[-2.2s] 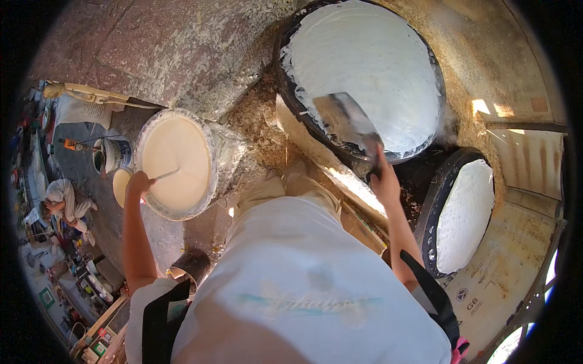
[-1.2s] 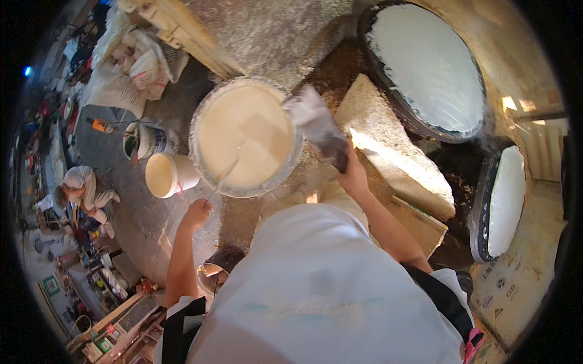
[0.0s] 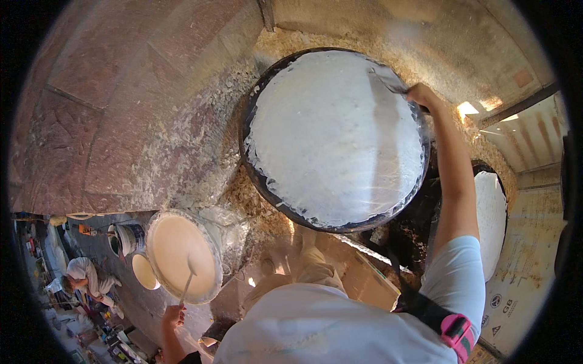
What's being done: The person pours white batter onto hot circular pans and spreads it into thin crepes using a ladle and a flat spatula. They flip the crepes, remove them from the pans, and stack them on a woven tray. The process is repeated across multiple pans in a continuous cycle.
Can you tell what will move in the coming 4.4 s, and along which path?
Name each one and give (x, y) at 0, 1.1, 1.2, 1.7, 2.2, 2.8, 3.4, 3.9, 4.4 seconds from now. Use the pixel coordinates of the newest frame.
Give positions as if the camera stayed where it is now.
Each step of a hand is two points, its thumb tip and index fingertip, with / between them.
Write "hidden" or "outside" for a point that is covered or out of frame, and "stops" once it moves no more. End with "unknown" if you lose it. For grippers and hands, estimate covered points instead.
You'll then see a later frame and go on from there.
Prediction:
long-handled metal ladle: (189, 283) (178, 278) (178, 284) (174, 286) hidden hidden hidden hidden hidden
flat metal spatula: (392, 84) (257, 286) (224, 297) (215, 307) hidden hidden hidden hidden hidden
left hand: (181, 303)/(184, 311) (169, 309)/(168, 309) (168, 312)/(166, 311) (165, 298)/(164, 293) (237, 262)/(245, 257) (309, 315)/(312, 311) (309, 304)/(311, 298) (305, 321)/(307, 317) (285, 294)/(286, 291)
right hand: (409, 101)/(410, 97) (277, 314)/(280, 310) (241, 316)/(249, 313) (246, 307)/(246, 305) outside outside outside outside outside

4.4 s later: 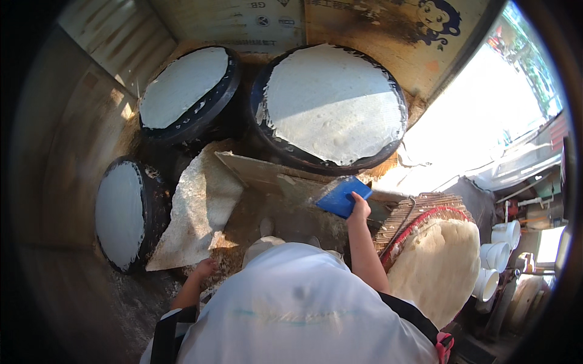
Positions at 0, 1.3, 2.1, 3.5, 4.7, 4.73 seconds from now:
blue scraper: (343, 197) (198, 120) (183, 118) (193, 96) (152, 142) (155, 139)
large thin round crepe: (183, 86) (183, 86) (180, 87) (171, 82) (164, 75) (163, 73)
left hand: (218, 262)/(219, 261) (174, 205)/(175, 201) (175, 105)/(172, 106) (161, 94)/(160, 91) (150, 81)/(148, 81) (147, 79)/(145, 79)
right hand: (353, 192)/(355, 192) (216, 123)/(202, 121) (205, 124)/(191, 122) (204, 89)/(197, 89) (165, 137)/(162, 136) (159, 135)/(157, 133)

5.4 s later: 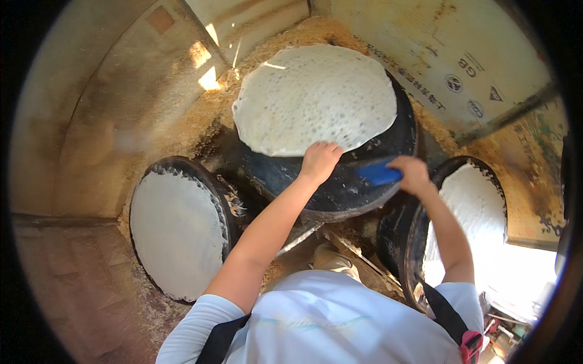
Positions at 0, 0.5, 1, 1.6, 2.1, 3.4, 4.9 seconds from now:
flat metal spatula: hidden hidden hidden hidden hidden outside (253, 341)
blue scraper: (378, 172) (304, 269) (450, 330) outside outside hidden hidden
large thin round crepe: (315, 99) (300, 242) (407, 297) outside outside hidden hidden
left hand: (333, 156)/(336, 154) (264, 262)/(267, 261) (302, 288)/(308, 282) (429, 348)/(431, 345) (430, 347)/(435, 343) outside outside
right hand: (402, 177)/(391, 165) (327, 287)/(317, 270) (447, 346)/(456, 329) outside outside (290, 351)/(292, 345) (267, 350)/(256, 339)

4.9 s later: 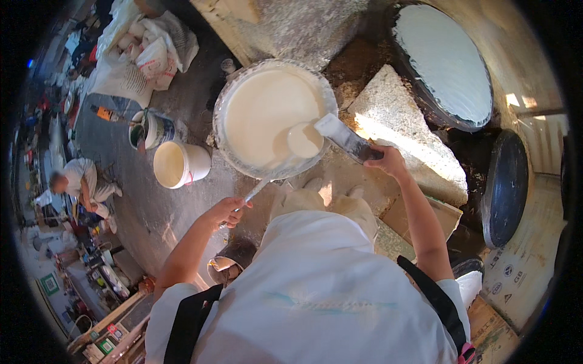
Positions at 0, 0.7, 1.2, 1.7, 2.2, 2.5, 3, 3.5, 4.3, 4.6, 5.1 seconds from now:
long-handled metal ladle: (276, 171) (495, 181) (527, 198) (538, 173) (411, 57) (320, 83) (311, 83) (310, 84) (317, 86) (318, 86) (324, 86)
flat metal spatula: (347, 139) (493, 218) (489, 243) (493, 243) (493, 246) (490, 199) (489, 197) (498, 221) (490, 183) (503, 241) (510, 204)
left hand: (244, 199)/(250, 208) (478, 176)/(472, 180) (509, 188)/(509, 183) (528, 162)/(529, 166) (416, 68)/(422, 79) (338, 89)/(343, 94) (335, 93)/(338, 98) (337, 94)/(337, 99) (335, 98)/(345, 101) stops
right hand: (369, 166)/(374, 148) (484, 244)/(487, 240) (481, 247)/(484, 251) (486, 243)/(486, 246) (487, 248)/(485, 252) (484, 226)/(491, 224) (486, 219)/(491, 216) (492, 233)/(490, 232) (493, 210)/(496, 208) (499, 244)/(499, 248) (501, 222)/(505, 222)

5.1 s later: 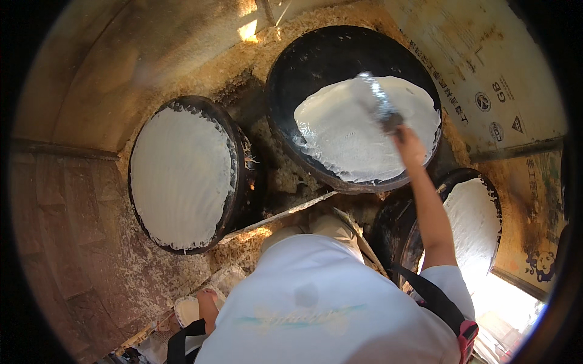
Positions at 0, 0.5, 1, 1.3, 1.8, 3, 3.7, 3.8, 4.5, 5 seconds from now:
flat metal spatula: (379, 103) (326, 138) (393, 95) (346, 96) (342, 105) (409, 69) (398, 60) (364, 57) (358, 49) (388, 52)
left hand: (202, 293)/(205, 291) (201, 294)/(206, 292) (202, 296)/(206, 294) (202, 296)/(205, 294) (201, 295)/(204, 294) (203, 299)/(205, 298) (202, 301)/(206, 300) (202, 302)/(205, 301) stops
right hand: (395, 142)/(401, 131) (360, 158)/(361, 146) (401, 121)/(402, 120) (372, 130)/(375, 119) (363, 127)/(364, 118) (409, 84)/(413, 87) (404, 77)/(407, 81) (379, 77)/(379, 80) (373, 67)/(375, 70) (393, 62)/(399, 62)

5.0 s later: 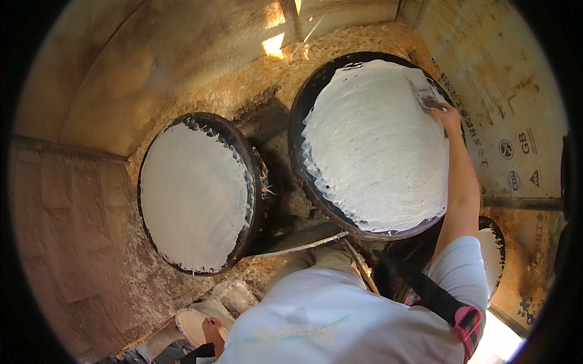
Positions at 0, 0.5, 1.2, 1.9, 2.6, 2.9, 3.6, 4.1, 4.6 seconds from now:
long-handled metal ladle: (196, 325) (197, 328) (217, 341) (223, 358) (220, 347) (216, 346) (218, 359) outside outside
flat metal spatula: (423, 91) (363, 89) (272, 176) (228, 294) (271, 202) (253, 230) (237, 269) (243, 353) (242, 361)
left hand: (205, 317)/(208, 319) (200, 322)/(204, 323) (216, 346)/(221, 349) (239, 362)/(243, 362) (225, 349)/(228, 352) (218, 347)/(220, 349) outside outside outside/(215, 361)
right hand: (428, 104)/(433, 103) (384, 115)/(386, 108) (321, 179)/(303, 162) (252, 289)/(252, 282) (302, 209)/(299, 200) (283, 252)/(273, 229) (256, 266)/(242, 256) (261, 352)/(248, 343) (272, 344)/(272, 338)

